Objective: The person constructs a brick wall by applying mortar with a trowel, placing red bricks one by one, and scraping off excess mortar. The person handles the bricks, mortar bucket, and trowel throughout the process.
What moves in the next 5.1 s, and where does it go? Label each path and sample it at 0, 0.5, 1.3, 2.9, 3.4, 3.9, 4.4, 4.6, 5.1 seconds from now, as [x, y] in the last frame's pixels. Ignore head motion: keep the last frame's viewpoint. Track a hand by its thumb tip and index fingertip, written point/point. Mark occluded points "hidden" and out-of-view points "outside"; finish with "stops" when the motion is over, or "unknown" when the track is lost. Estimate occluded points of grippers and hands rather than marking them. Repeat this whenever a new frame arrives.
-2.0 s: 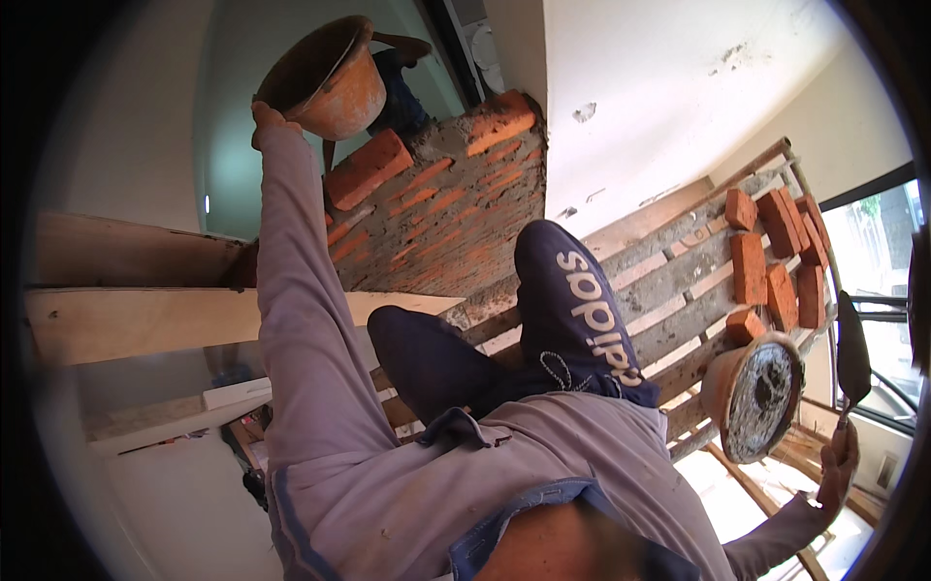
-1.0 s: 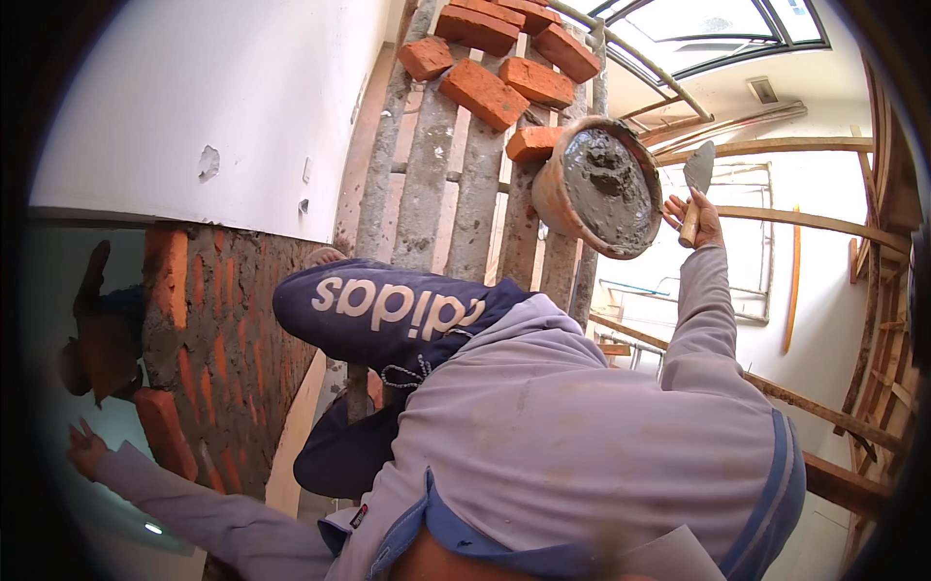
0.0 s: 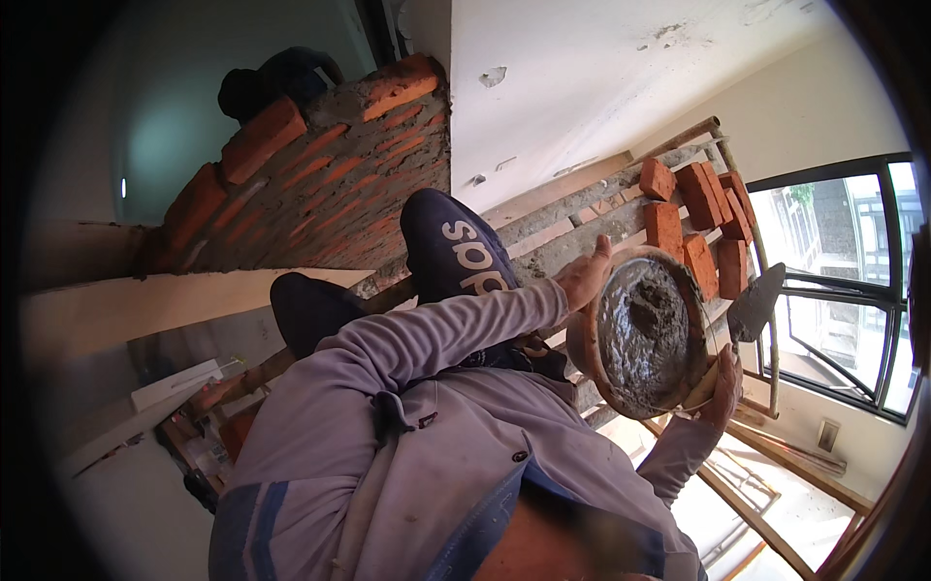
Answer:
orange bucket of mortar: [643, 333] [612, 243] [602, 241] stops
metal trowel with wooden handle: [752, 312] [697, 178] [678, 258] [595, 167] [422, 61] [449, 90] [457, 108] [477, 117] [697, 271]
left hand: [602, 237]/[610, 270] [530, 191]/[554, 218] [363, 255]/[359, 258] [400, 260]/[395, 270] [405, 263]/[397, 266] [409, 257]/[400, 258] [410, 266]/[400, 265] [411, 263]/[401, 263] [405, 250]/[397, 254]
right hand: [730, 347]/[717, 355] [699, 231]/[707, 234] [702, 315]/[712, 311] [641, 230]/[642, 228] [476, 78]/[469, 69] [483, 125]/[497, 125] [495, 133]/[507, 131] [519, 136]/[534, 141] [736, 319]/[748, 311]

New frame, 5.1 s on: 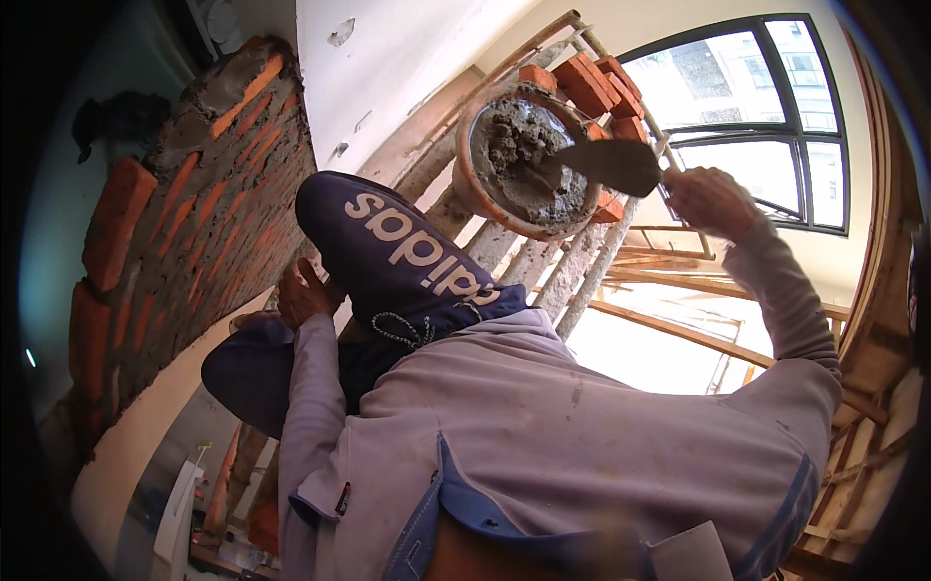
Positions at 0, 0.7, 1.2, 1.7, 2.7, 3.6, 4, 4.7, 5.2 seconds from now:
metal trowel with wooden handle: [618, 166] [550, 194] [378, 123] [223, 96] [276, 125] [558, 165] [558, 204] [254, 75] [550, 99]
left hand: [305, 260]/[298, 267] [301, 261]/[292, 268] [304, 266]/[290, 271] [308, 268]/[297, 270] [312, 272]/[285, 269] [293, 266]/[274, 269] [298, 264]/[278, 265] [305, 265]/[286, 266] [303, 266]/[286, 266]
right hand: [672, 200]/[680, 189] [581, 234]/[588, 241] [435, 209]/[442, 206] [268, 113]/[250, 147] [306, 170]/[320, 169] [607, 186]/[615, 185] [609, 231]/[606, 235] [352, 63]/[347, 93] [656, 176]/[647, 136]

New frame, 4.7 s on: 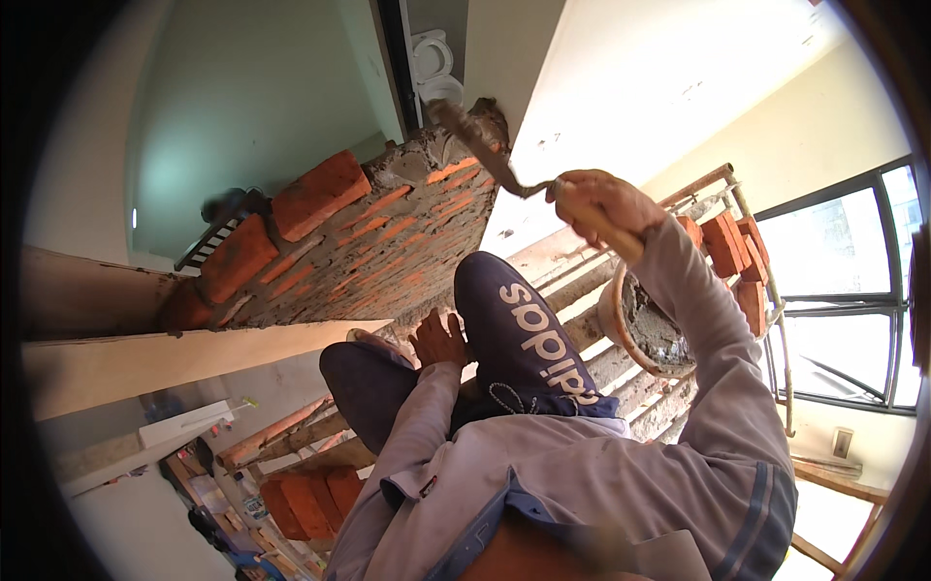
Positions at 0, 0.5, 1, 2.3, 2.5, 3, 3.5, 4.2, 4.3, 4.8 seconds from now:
metal trowel with wooden handle: [492, 157] [692, 257] [715, 306] [773, 232] [618, 209] [535, 254] [538, 267] [519, 245] [523, 192] [414, 89]
red brick: [714, 355] [714, 355] [714, 355] [686, 301] [537, 295] [392, 262] [436, 124] [427, 131] [415, 138] [410, 138]
left hand: [453, 317]/[435, 310] [451, 317]/[435, 310] [409, 318]/[391, 303] [618, 404]/[594, 319] [573, 379]/[475, 302] [411, 275]/[399, 238] [435, 141]/[434, 100] [412, 159]/[399, 102] [390, 176]/[373, 120] [400, 172]/[377, 126]
right hand: [566, 184]/[555, 204] [751, 335]/[752, 301] [752, 346]/[749, 338] [714, 339]/[728, 314] [574, 319]/[583, 276] [535, 317]/[542, 317] [530, 327]/[539, 331] [528, 332]/[533, 314] [528, 306]/[532, 277] [444, 153]/[447, 128]

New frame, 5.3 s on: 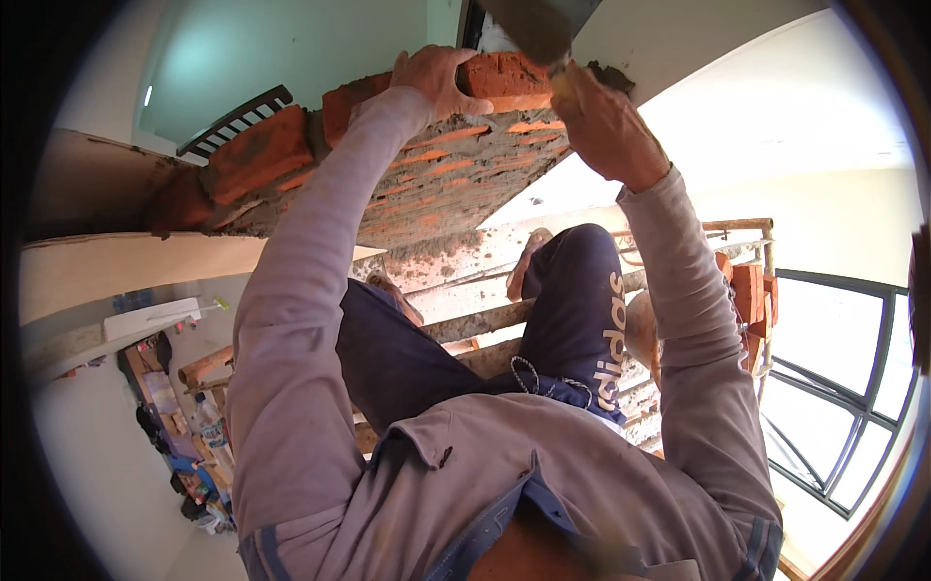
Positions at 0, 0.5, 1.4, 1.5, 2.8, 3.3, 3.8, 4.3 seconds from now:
metal trowel with wooden handle: [532, 29] [535, 41] [606, 45] [554, 45] [536, 94] [522, 43] [450, 1] [748, 336]
left hand: [482, 109]/[465, 51] [478, 109]/[460, 50] [468, 101]/[464, 41] [475, 106]/[479, 56] [454, 30]/[498, 71] [534, 142]/[515, 88] [532, 158]/[507, 103] [654, 322]/[642, 277]
right hand: [558, 110]/[562, 90] [563, 102]/[571, 83] [610, 45]/[604, 18] [582, 90]/[577, 73] [655, 120]/[620, 87] [540, 29]/[551, 22] outside [774, 370]/[779, 365]

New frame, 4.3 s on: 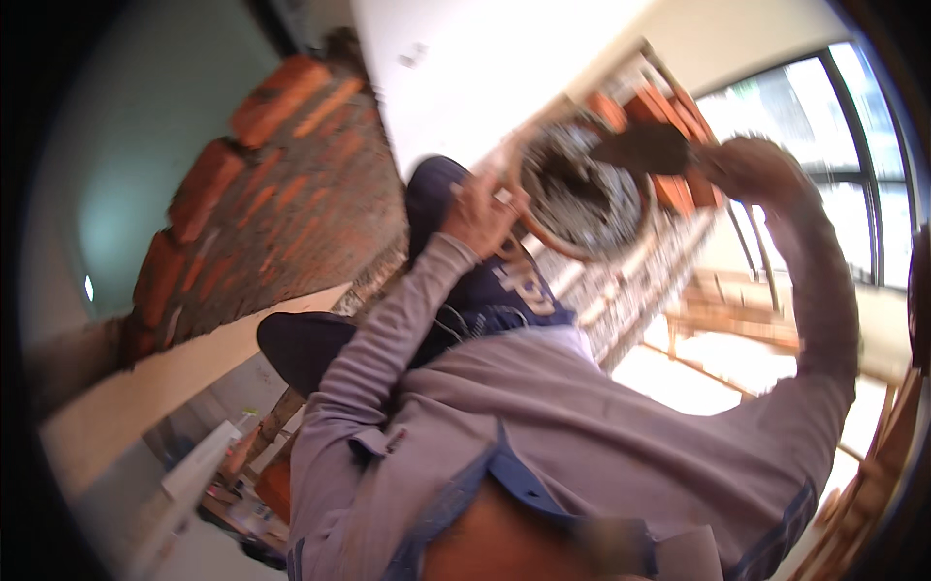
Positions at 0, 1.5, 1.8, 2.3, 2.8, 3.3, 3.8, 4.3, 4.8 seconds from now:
metal trowel with wooden handle: [647, 150] [479, 103] [273, 64] [278, 114] [241, 116] [285, 121] [319, 82] [258, 57] [286, 110]
left hand: [527, 198]/[497, 166] [276, 378]/[267, 381] [285, 376]/[275, 377] stops
right hand: [704, 167]/[710, 159] [579, 140]/[568, 136] [367, 58]/[353, 47] [326, 103]/[336, 109] [285, 115]/[290, 113] [332, 114]/[354, 121] [367, 73]/[351, 62] [300, 1]/[281, 12] [352, 63]/[310, 69]

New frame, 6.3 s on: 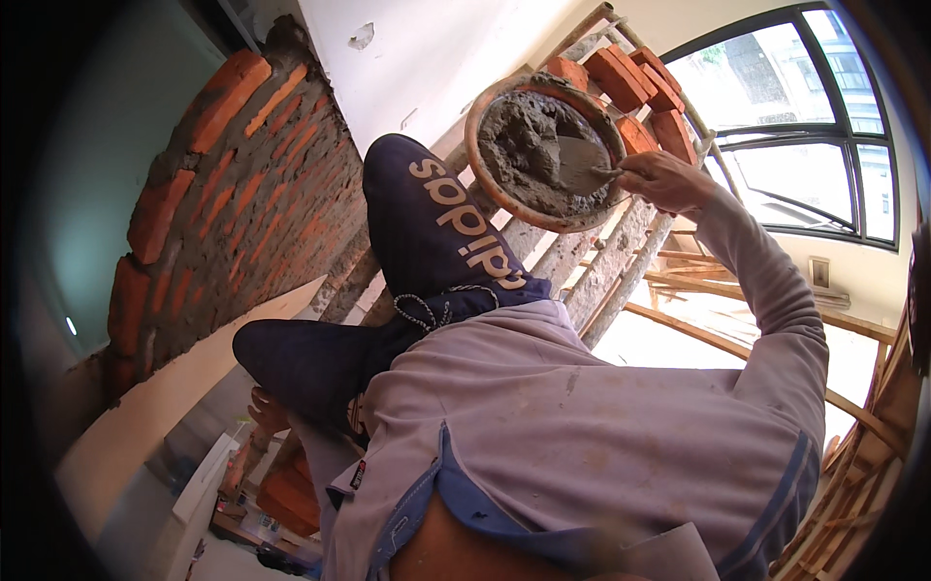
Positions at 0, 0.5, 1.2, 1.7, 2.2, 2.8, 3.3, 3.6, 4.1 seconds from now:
metal trowel with wooden handle: [580, 164] [587, 179] [388, 45] [111, 192] [152, 210] hidden hidden hidden hidden
left hand: [259, 385]/[251, 392] [261, 375]/[255, 382] [267, 383]/[263, 390] [272, 374]/[264, 384] [274, 370]/[265, 381] [279, 388]/[270, 394] stops
right hand: [620, 179]/[632, 185] [638, 213]/[624, 201] [506, 93]/[492, 72] [175, 172]/[153, 176] [182, 197]/[181, 186] [166, 213]/[162, 209] [164, 209]/[167, 199] unknown

